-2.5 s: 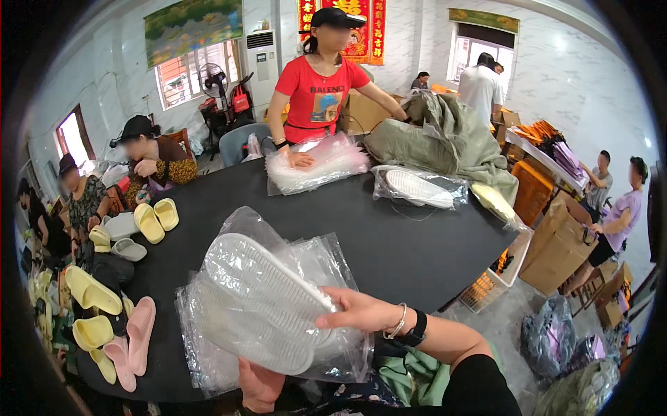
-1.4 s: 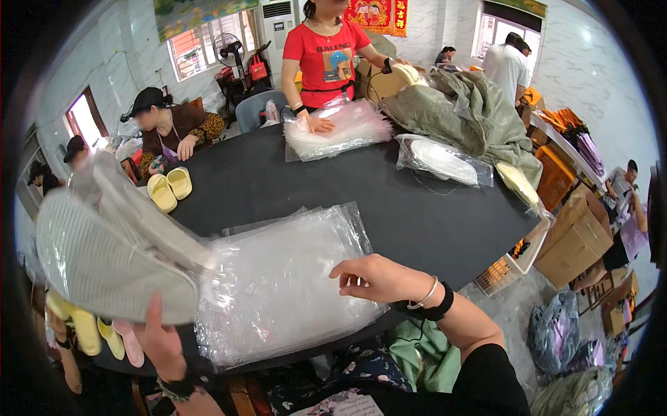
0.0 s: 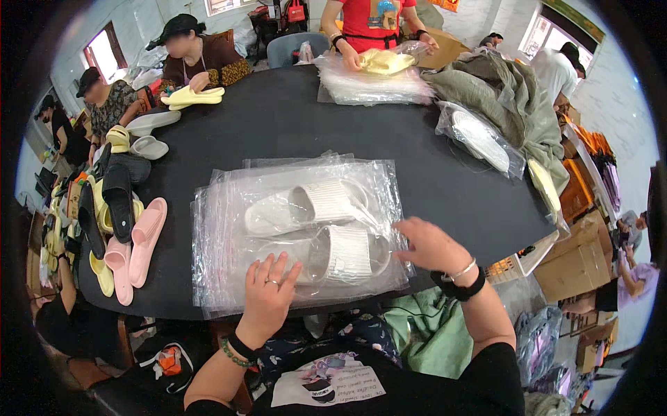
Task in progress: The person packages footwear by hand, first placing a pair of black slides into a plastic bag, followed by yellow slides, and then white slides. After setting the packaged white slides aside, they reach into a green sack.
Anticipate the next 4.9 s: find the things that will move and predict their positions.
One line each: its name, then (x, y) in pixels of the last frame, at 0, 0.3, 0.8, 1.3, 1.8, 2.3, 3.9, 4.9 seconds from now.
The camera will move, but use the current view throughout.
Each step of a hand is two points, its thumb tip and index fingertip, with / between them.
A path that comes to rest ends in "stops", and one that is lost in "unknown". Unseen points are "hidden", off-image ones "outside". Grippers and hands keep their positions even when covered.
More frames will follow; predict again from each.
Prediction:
pair of white slides: (318, 231) (315, 231) (315, 231) (315, 231) (315, 231) (315, 231) (317, 223) (183, 241)
left hand: (291, 290)/(298, 266) (282, 297)/(290, 278) (221, 209)/(232, 223) (243, 178)/(247, 157) (219, 204)/(246, 211) (237, 215)/(249, 213) (296, 242)/(311, 212) (174, 235)/(175, 222)
right hand: (400, 260)/(391, 226) (396, 268)/(361, 203) unknown

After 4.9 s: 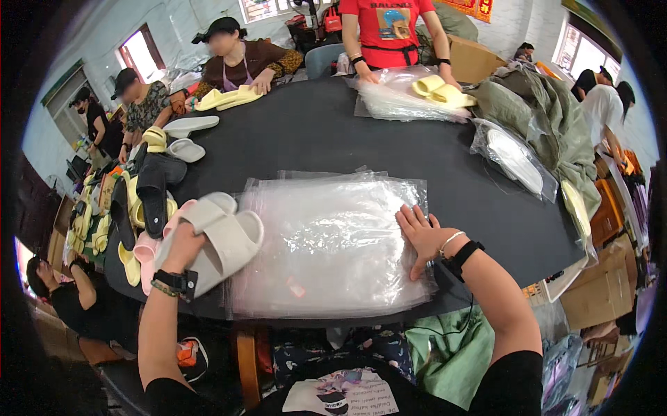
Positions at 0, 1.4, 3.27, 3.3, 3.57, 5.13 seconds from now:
pair of white slides: (214, 242) (271, 228) (162, 174) stops
left hand: (205, 237)/(207, 225) (270, 234)/(270, 232) (235, 194)/(228, 174) (264, 211)/(253, 184) (350, 315)/(342, 272) (360, 306)/(352, 273)
right hand: (416, 281)/(401, 214) (391, 332)/(395, 266) (403, 320)/(398, 265) (402, 317)/(397, 265) (386, 328)/(391, 265) (486, 135)/(485, 122)

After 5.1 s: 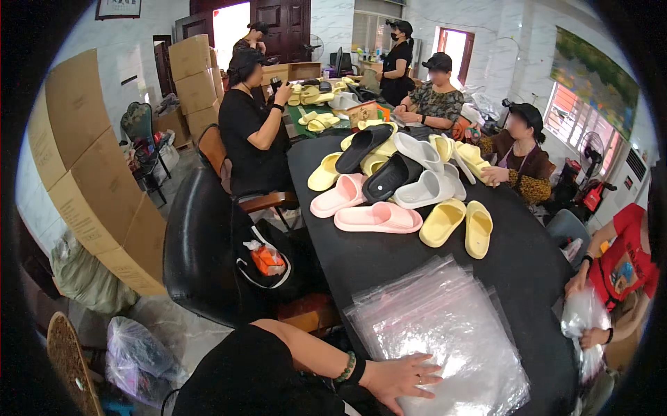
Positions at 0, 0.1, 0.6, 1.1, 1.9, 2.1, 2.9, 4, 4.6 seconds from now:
pair of white slides: hidden hidden outside (527, 346) (459, 352) (480, 339) (460, 349) (456, 349) (455, 354)
clear plastic bag: hidden hidden outside (525, 346) (456, 355) (473, 343) (452, 349) stops
left hand: (407, 414)/(436, 396) (403, 415)/(433, 399) outside/(433, 401) (443, 345)/(454, 354) (427, 347)/(444, 325) (439, 345)/(466, 317) (430, 316)/(438, 315) (427, 306)/(441, 287) (426, 306)/(442, 289)
right hand: (570, 411)/(581, 403) (582, 401)/(594, 390) unknown

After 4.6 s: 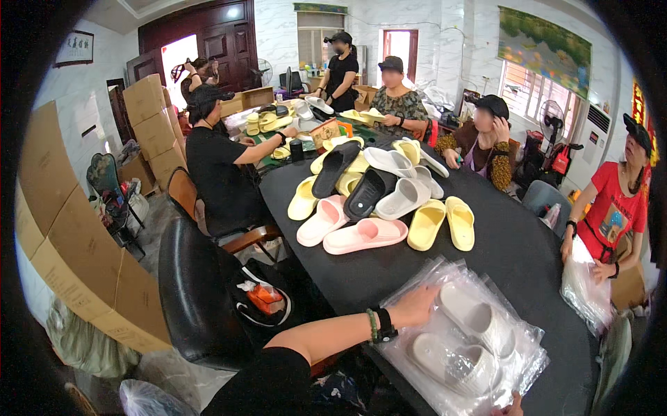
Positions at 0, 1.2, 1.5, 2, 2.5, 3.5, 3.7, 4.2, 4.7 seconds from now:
pair of white slides: (466, 343) (454, 334) (457, 337) (459, 341) (458, 343) (452, 348) (452, 348) (457, 345) (451, 342)
clear plastic bag: (469, 343) (458, 340) (461, 345) (463, 345) (463, 349) (452, 347) (457, 354) (458, 351) (458, 348)
left hand: (427, 308)/(438, 288) (443, 292)/(452, 258) (439, 298)/(439, 273) (444, 276)/(446, 291) (450, 306)/(461, 288) (440, 333)/(469, 327) (442, 338)/(471, 327) (454, 346)/(473, 335) (456, 344)/(476, 342)
right hand: (501, 413)/(514, 390) (516, 366)/(537, 342) (483, 408)/(520, 356) (493, 391)/(529, 362) (491, 403)/(517, 380) outside/(512, 372) outside/(511, 378) unknown

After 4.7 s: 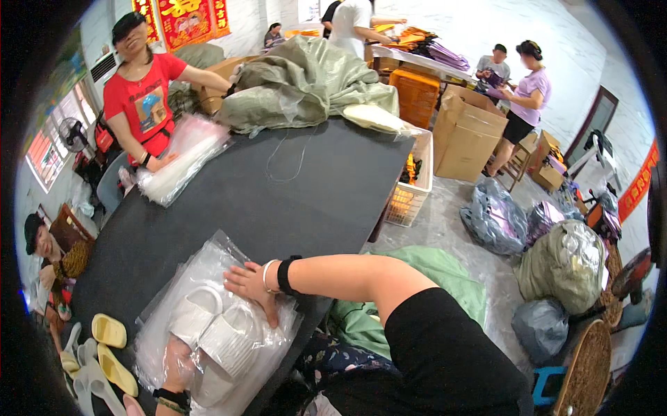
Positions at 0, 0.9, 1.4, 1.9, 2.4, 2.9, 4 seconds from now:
pair of white slides: (214, 338) (169, 403) (149, 391) (236, 328) (197, 360) (209, 355) (216, 347)
left hand: (202, 356)/(198, 332) (161, 406)/(152, 395) (143, 411)/(133, 405) (223, 328)/(218, 325) (192, 363)/(189, 363) (202, 358)/(196, 351) (216, 333)/(212, 333)
right hand: (280, 326)/(226, 285) (289, 316)/(235, 276) (283, 319)/(230, 271) (307, 351)/(264, 312) (282, 344)/(257, 310) (268, 335)/(253, 306) (281, 319)/(256, 286)

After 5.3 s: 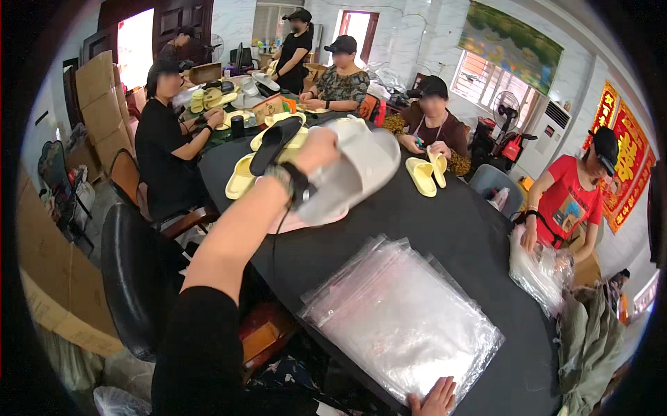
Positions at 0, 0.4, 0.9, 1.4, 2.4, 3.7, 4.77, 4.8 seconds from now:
pair of white slides: (349, 172) (328, 160) stops
left hand: (340, 156)/(333, 151) (344, 179)/(340, 160) (298, 172)/(312, 172) (287, 184)/(297, 177) (372, 377)/(394, 351) stops
right hand: (411, 396)/(444, 380) (410, 398)/(444, 382) (412, 397)/(445, 380) (412, 397)/(446, 380) (411, 397)/(445, 382) (401, 398)/(432, 374) (399, 397)/(420, 372) (399, 397)/(419, 373)

